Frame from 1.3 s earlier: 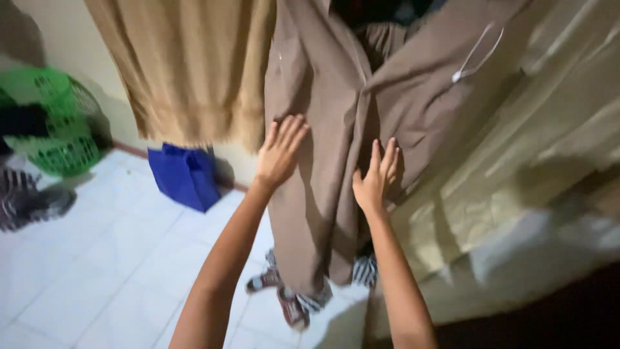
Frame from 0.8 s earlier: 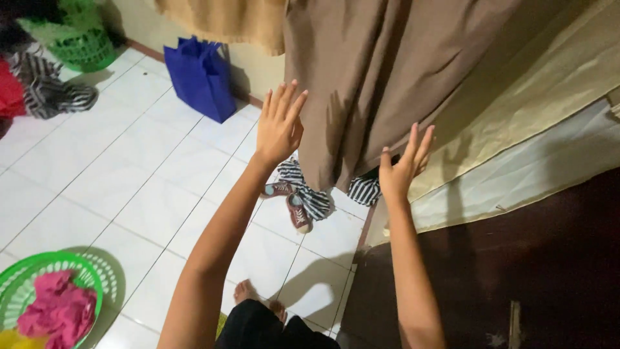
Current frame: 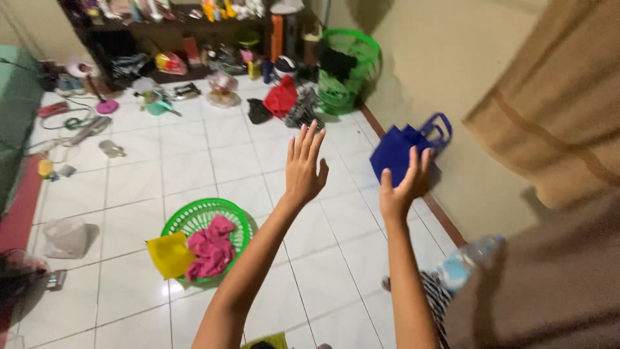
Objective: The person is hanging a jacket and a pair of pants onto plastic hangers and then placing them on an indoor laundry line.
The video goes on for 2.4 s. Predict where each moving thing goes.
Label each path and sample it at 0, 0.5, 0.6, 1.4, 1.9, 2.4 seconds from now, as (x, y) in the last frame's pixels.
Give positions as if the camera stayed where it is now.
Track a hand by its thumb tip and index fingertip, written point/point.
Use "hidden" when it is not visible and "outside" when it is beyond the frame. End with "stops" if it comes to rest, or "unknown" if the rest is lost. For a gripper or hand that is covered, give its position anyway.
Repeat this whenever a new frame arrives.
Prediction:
left hand: (322, 159)/(324, 129) (294, 114)/(295, 86) (292, 97)/(291, 69) (281, 40)/(281, 18) (305, 37)/(307, 19) (322, 49)/(329, 38)
right hand: (388, 169)/(414, 146) (363, 129)/(380, 107) (369, 120)/(385, 99) (337, 56)/(346, 41) (343, 49)/(349, 35) (334, 63)/(338, 56)

